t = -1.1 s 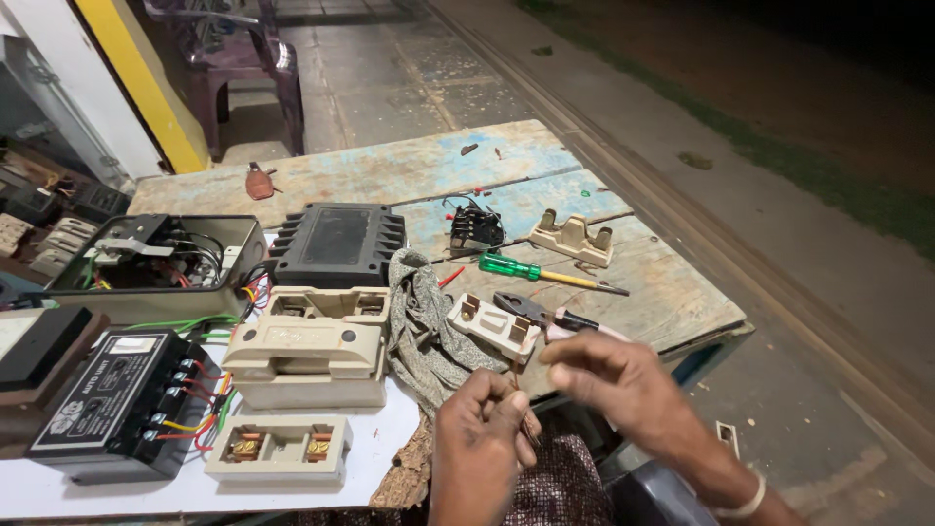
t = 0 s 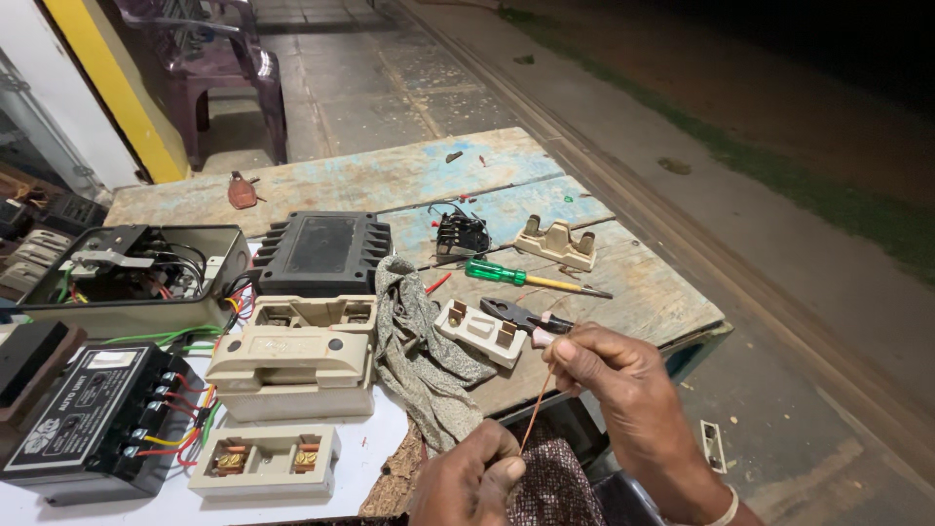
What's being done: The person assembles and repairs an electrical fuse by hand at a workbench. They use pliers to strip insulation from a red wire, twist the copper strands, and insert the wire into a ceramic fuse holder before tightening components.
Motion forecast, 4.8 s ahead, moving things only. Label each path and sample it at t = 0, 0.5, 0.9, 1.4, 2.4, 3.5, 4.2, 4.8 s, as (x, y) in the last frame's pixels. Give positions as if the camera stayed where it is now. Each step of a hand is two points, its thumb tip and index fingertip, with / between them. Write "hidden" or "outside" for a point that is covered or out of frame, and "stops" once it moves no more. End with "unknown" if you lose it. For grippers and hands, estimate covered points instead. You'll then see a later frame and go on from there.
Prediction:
thin copper wire strands: (536, 409) (523, 411) (517, 418) (513, 407) (508, 419) (501, 423) (505, 438) (493, 428)
left hand: (510, 464)/(508, 480) (499, 432)/(504, 412) (506, 433)/(518, 432) (501, 434)/(511, 422) (500, 440)/(504, 431) (488, 448)/(488, 442) (508, 455)/(510, 443) (499, 441)/(505, 444)
right hand: (563, 348)/(548, 356) (544, 382)/(535, 396) (537, 405)/(516, 410) (519, 425)/(511, 421) (514, 427)/(505, 431) (522, 427)/(522, 427) (525, 420)/(516, 427) (518, 425)/(507, 427)

